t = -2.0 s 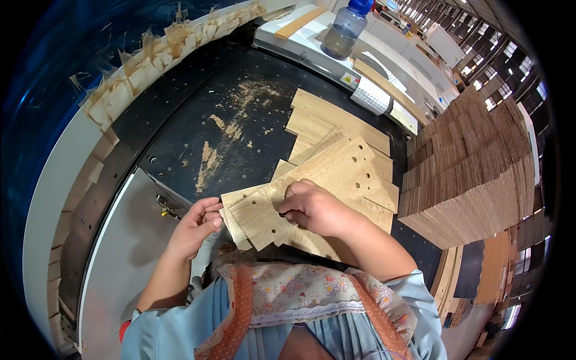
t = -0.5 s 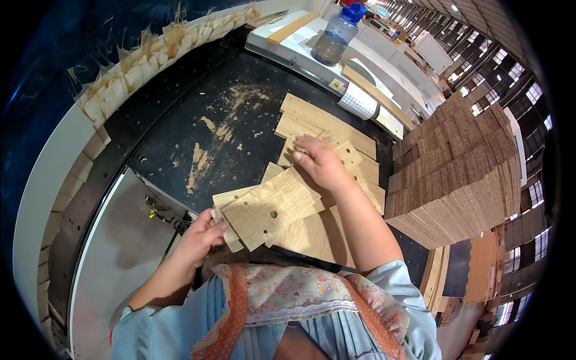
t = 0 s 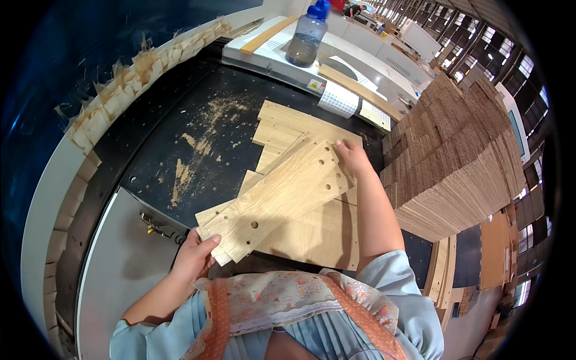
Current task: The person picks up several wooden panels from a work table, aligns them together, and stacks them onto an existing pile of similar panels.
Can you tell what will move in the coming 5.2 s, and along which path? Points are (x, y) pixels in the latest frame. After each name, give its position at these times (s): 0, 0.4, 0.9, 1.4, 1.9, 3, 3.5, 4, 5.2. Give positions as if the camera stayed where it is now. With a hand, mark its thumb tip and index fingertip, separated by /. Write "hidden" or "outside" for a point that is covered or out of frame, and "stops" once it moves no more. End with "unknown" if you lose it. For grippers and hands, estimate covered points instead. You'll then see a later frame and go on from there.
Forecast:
bundle of drilled wooden panels: (281, 196) (278, 193) (274, 194) (278, 203) (281, 200) (301, 208) (306, 215) (338, 259) (446, 264)
left hand: (218, 235)/(217, 226) (212, 238)/(210, 225) (208, 237)/(196, 216) (210, 237)/(182, 187) (216, 230)/(189, 177) (229, 223)/(211, 168) (221, 201)/(224, 172) (279, 209)/(285, 213) (426, 294)/(418, 300)
right hand: (334, 142)/(341, 140) (318, 146)/(327, 141) (318, 153)/(319, 139) (347, 216)/(358, 176) (342, 214)/(347, 179) (369, 231)/(375, 200) (363, 235)/(371, 208) (408, 276)/(394, 271) (452, 267)/(445, 258)

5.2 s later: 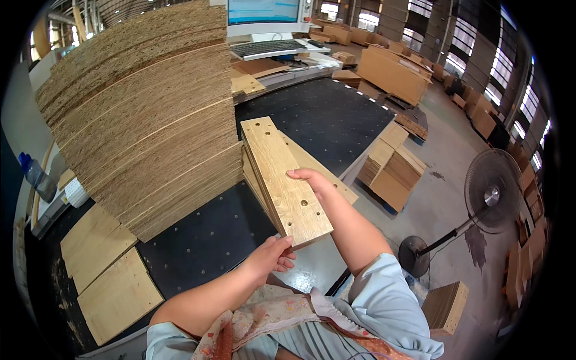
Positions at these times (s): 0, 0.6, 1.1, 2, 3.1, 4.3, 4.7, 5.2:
bundle of drilled wooden panels: (282, 178) (277, 180) (275, 184) (271, 184) (272, 183) (278, 183) stops
left hand: (288, 237)/(292, 246) (285, 228)/(289, 240) (285, 258)/(268, 230) (274, 238)/(267, 228) (266, 239)/(256, 234) (265, 248)/(258, 238) (178, 297)/(174, 286) (99, 319)/(89, 308)
right hand: (292, 172)/(276, 173) (279, 167)/(277, 169) (324, 230)/(318, 205) (301, 226)/(297, 208) (295, 227)/(297, 220) (302, 233)/(304, 220) (257, 291)/(245, 286) (159, 269)/(159, 246)

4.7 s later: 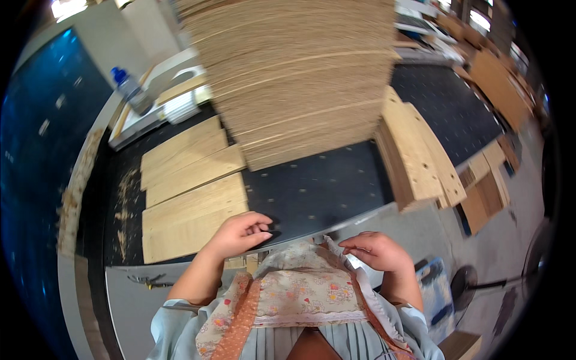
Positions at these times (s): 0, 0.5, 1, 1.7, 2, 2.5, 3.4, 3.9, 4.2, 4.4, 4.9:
set of light oak panels: (193, 220) (190, 227) (178, 236) (180, 182) (184, 182) (176, 163) (183, 143) (170, 170) (176, 180) (176, 181) (189, 191)
left hand: (268, 235)/(268, 223) (159, 237)/(151, 224) (152, 261)/(148, 248) (151, 208)/(148, 199) (155, 203)/(153, 194) (149, 186)/(146, 179) (150, 159)/(151, 159) (142, 203)/(127, 189) (146, 214)/(132, 189) (147, 211)/(135, 189) (158, 221)/(143, 184)
right hand: (353, 252)/(343, 243) (253, 202)/(262, 179) (261, 218)/(265, 201) (230, 172)/(240, 149) (232, 166)/(250, 142) (221, 145)/(234, 125) (218, 125)/(232, 116) (224, 164)/(232, 132) (227, 174)/(230, 136) (223, 173)/(228, 139) (243, 189)/(245, 152)

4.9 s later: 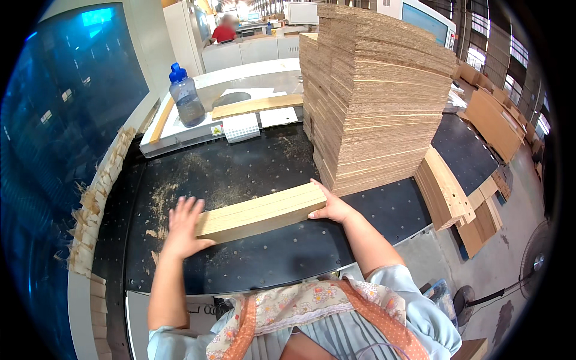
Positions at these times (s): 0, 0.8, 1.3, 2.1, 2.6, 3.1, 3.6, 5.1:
set of light oak panels: (261, 213) (214, 151) (216, 162) (219, 183) (166, 198) (212, 187) (211, 194) (280, 167)
left hand: (211, 244)/(199, 200) (238, 196)/(208, 176) (231, 191)/(200, 165) (251, 221)/(215, 194) (202, 221)/(208, 190) (213, 223)/(173, 185) (225, 227)/(199, 197) (290, 210)/(259, 177)
right hand: (310, 215)/(311, 181) (230, 174)/(230, 135) (241, 183)/(231, 149) (245, 205)/(239, 165) (246, 238)/(239, 187) (244, 242)/(241, 198) (238, 240)/(233, 184) (293, 215)/(288, 166)

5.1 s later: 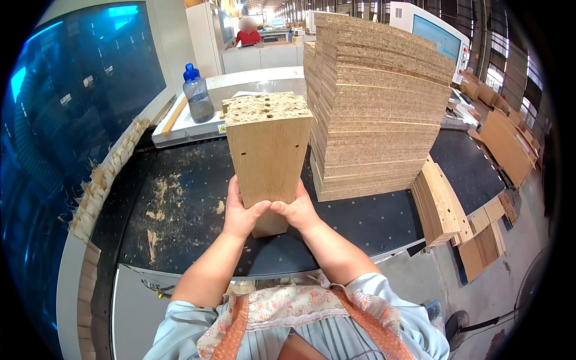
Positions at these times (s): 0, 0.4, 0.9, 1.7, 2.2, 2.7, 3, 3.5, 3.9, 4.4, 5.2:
set of light oak panels: (268, 162) (276, 159) (233, 190) (242, 122) (265, 128) (369, 178) (398, 186) (442, 232) (472, 180) (478, 211) (450, 199)
left hand: (271, 202)/(250, 169) (272, 203)/(252, 165) (194, 201)/(208, 177) (238, 212)/(209, 185) (268, 212)/(280, 179) (330, 220)/(365, 207) (361, 228)/(386, 216) (406, 226)/(407, 225) (458, 181)/(465, 177) (482, 183)/(478, 191) (460, 237)/(448, 215)
right hand: (273, 206)/(278, 163) (273, 207)/(279, 160) (269, 214)/(279, 167) (227, 171)/(212, 162) (332, 192)/(334, 170) (365, 191)/(341, 178) (418, 207)/(442, 173) (471, 227)/(476, 218) (471, 243)/(489, 224) (485, 224)/(476, 220) (461, 201)/(449, 208)

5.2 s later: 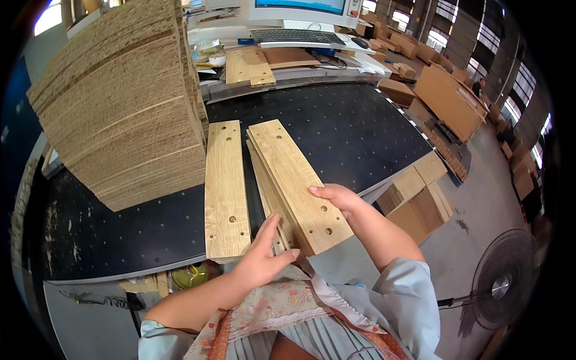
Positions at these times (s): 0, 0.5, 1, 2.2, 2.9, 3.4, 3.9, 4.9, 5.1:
set of light oak panels: (295, 184) (293, 191) (280, 191) (276, 192) (272, 190) (278, 192) stops
left hand: (292, 251)/(274, 214) (291, 248)/(266, 223) (270, 247)/(268, 226) (278, 257)/(273, 241) (270, 259)/(268, 244) (275, 258)/(269, 239) (273, 252)/(269, 238) (274, 272)/(269, 248) (259, 283)/(259, 268)
right hand: (312, 188)/(300, 196) (329, 192)/(318, 200) (303, 223)/(289, 215) (302, 253)/(303, 234) (299, 255)/(299, 225) (302, 254)/(309, 237) (302, 249)/(310, 237) (319, 215)/(292, 217) (306, 218)/(290, 217)

